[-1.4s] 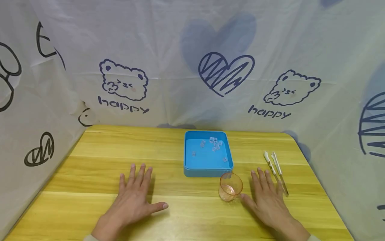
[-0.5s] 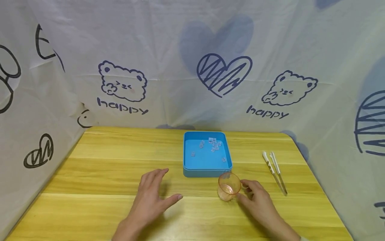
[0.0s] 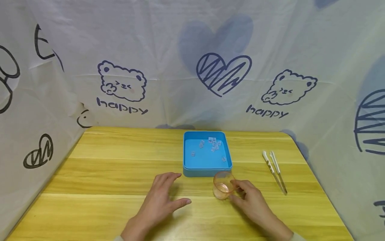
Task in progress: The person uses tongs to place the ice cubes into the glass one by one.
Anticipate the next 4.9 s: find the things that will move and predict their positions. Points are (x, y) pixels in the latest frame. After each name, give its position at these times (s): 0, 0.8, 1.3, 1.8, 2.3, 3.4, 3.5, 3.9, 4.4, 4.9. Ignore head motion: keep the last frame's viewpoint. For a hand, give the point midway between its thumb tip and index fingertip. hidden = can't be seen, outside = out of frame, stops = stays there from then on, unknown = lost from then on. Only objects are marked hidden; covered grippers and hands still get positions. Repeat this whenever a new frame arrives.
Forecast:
orange transparent glass: (224, 185) (207, 187) (200, 189) stops
left hand: (185, 184) (196, 182) stops
right hand: (226, 186) (211, 185) (205, 187) (208, 185) (227, 175) (273, 171) (273, 174) (273, 177) stops

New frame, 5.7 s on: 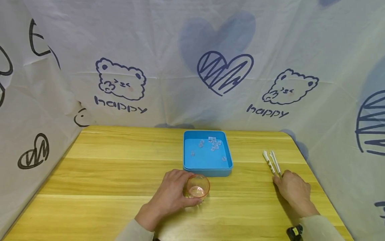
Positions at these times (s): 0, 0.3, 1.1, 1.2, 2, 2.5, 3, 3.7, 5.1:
white-tipped metal tongs: (276, 170) (276, 170) (278, 168) (278, 166) (275, 162) (259, 153) (235, 151) (230, 158) (227, 161)
right hand: (273, 177) (274, 177) (277, 173) (278, 171) (274, 166) (260, 158) (240, 156) (234, 164) (231, 168)

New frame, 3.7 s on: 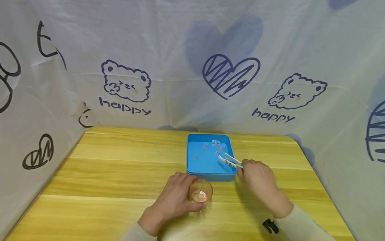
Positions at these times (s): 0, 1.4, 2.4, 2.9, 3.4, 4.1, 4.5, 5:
white-tipped metal tongs: (235, 163) (232, 166) (231, 169) (229, 167) (229, 171) (225, 177) (222, 189) (222, 192)
clear ice cube: (228, 163) (228, 163) (221, 164) (213, 157) (212, 160) (206, 168) (201, 181) (201, 184)
right hand: (238, 169) (235, 173) (234, 174) (233, 174) (232, 176) (233, 183) (228, 192) (228, 194)

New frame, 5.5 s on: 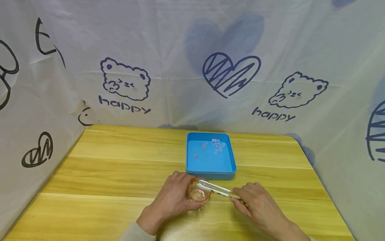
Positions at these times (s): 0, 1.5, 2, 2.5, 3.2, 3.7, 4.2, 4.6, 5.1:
white-tipped metal tongs: (221, 191) (221, 191) (231, 167) (223, 154) (213, 157) (210, 159) (211, 160) (213, 160) (215, 161)
right hand: (228, 192) (229, 193) (237, 172) (229, 158) (219, 160) (215, 161) (216, 162) (219, 163) (222, 164)

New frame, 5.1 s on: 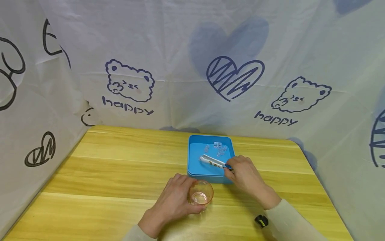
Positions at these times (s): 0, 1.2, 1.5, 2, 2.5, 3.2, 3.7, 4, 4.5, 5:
white-tipped metal tongs: (217, 163) (224, 186) (223, 190) (223, 191) (224, 191) (224, 191) (226, 185) (232, 172) (234, 158) (231, 155)
clear ice cube: (202, 157) (202, 178) (201, 182) (201, 184) (202, 183) hidden hidden hidden hidden hidden
right hand: (224, 167) (233, 191) (232, 194) (232, 195) (232, 195) (232, 195) (234, 189) (239, 177) (240, 164) (236, 160)

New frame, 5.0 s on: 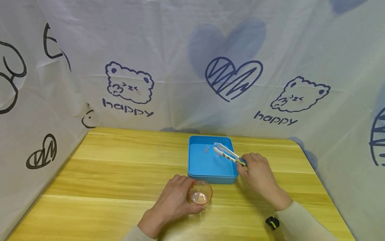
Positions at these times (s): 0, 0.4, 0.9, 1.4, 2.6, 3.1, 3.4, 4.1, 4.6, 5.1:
white-tipped metal tongs: (231, 155) (231, 156) (229, 158) (228, 159) (231, 164) (231, 165) (228, 163) (222, 184) (220, 190) (219, 190)
clear ice cube: (218, 155) (218, 155) (218, 155) (218, 155) (218, 158) (217, 159) (213, 157) (202, 177) (199, 183) (199, 184)
right hand: (236, 160) (236, 159) (235, 162) (234, 164) (236, 168) (236, 168) (234, 168) (231, 188) (228, 192) (227, 193)

